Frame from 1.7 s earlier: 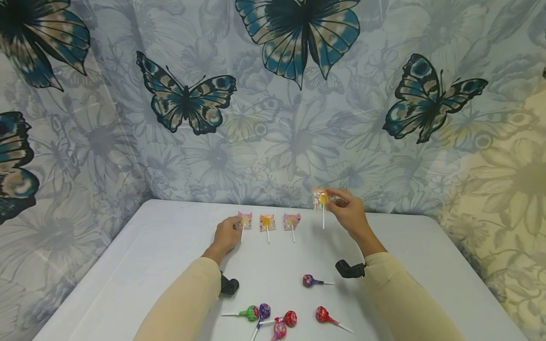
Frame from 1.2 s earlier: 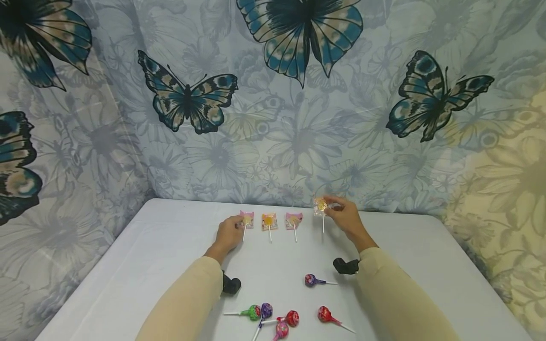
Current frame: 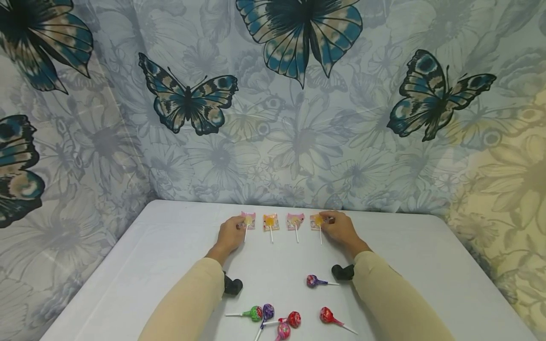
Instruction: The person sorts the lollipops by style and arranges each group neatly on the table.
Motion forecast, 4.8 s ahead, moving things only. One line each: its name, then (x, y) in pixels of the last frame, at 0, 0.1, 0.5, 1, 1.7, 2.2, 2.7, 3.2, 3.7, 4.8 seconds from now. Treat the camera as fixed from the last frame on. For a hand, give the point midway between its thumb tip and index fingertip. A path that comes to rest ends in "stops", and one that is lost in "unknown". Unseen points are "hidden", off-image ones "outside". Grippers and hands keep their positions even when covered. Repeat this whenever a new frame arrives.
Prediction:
green round lollipop: (255, 313) (255, 313) (255, 313) (255, 313) (255, 313) (255, 313) (255, 313) (255, 313) (255, 309) (243, 289)
left hand: (250, 223) (250, 223) (250, 224) (248, 214) (256, 234) (262, 264) (262, 283) (267, 301) (268, 311) (254, 290)
right hand: (330, 221) (330, 221) (331, 220) (334, 212) (340, 225) (345, 258) (332, 290) (326, 313) (327, 320) (326, 320)

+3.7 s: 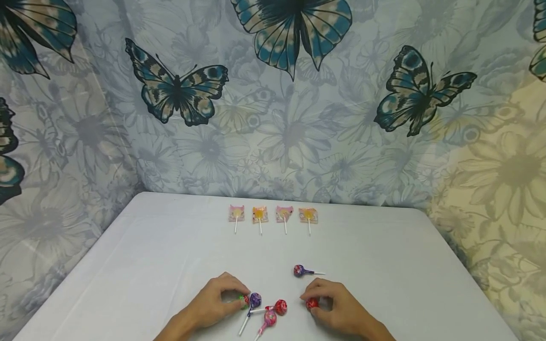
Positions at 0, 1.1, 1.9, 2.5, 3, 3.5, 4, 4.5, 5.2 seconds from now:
green round lollipop: (243, 299) (232, 280) (221, 242) (225, 235) (227, 239) stops
red round lollipop: (312, 303) (311, 305) (311, 306) (311, 306) (311, 307) (311, 306) (312, 299) (309, 274) (269, 232)
left hand: (256, 300) (242, 280) (229, 240) (232, 233) (234, 237) stops
right hand: (314, 308) (312, 308) (312, 309) (313, 308) (313, 309) (312, 308) (315, 298) (311, 270) (273, 231)

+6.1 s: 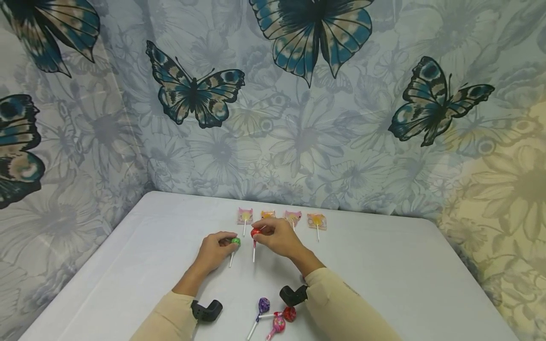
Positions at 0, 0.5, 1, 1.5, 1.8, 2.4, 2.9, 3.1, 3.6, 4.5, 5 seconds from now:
red round lollipop: (255, 236) (253, 243) stops
right hand: (260, 234) (259, 242) (258, 245) (257, 244) (260, 240) (283, 230) (304, 238) (310, 245) (314, 262) (311, 278) (312, 280)

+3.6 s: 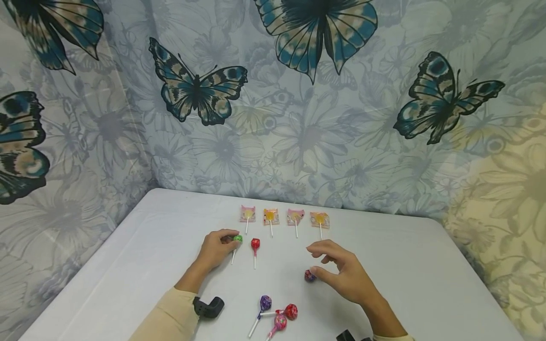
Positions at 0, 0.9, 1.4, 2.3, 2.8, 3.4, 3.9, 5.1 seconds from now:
purple round lollipop: (310, 276) (310, 276) (309, 278) (311, 255) (299, 236) (285, 227) (279, 232) (275, 244)
right hand: (316, 261) (313, 277) (314, 279) (315, 255) (304, 236) (291, 226) (285, 231) (281, 243)

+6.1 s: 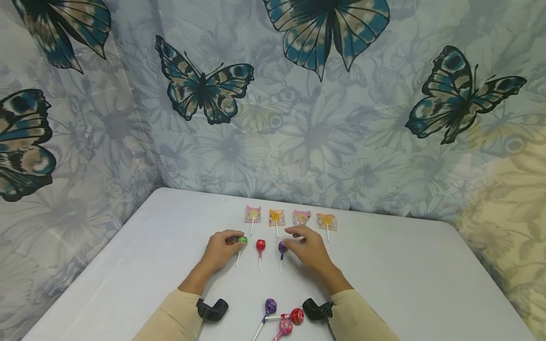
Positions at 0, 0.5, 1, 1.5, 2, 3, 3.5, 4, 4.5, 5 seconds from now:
red round lollipop: (296, 316) (296, 316) (296, 316) (296, 316) (296, 316) (299, 309) (303, 306) (316, 293) (322, 264) (317, 242)
right hand: (292, 237) (312, 230) (316, 258) (311, 292) (302, 307) (306, 312) (309, 307) (323, 292) (330, 264) (323, 243)

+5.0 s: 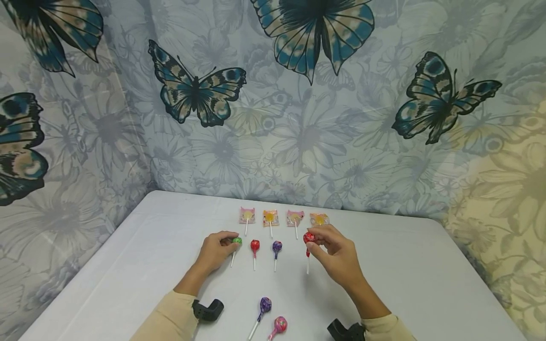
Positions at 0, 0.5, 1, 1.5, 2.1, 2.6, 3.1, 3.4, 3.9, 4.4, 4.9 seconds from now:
red round lollipop: (309, 240) (301, 234) (297, 237) (295, 241) (294, 247) stops
right hand: (315, 240) (307, 234) (303, 236) (301, 239) (300, 244) (301, 245) (302, 240) (305, 237) (313, 244) (313, 278) (302, 301)

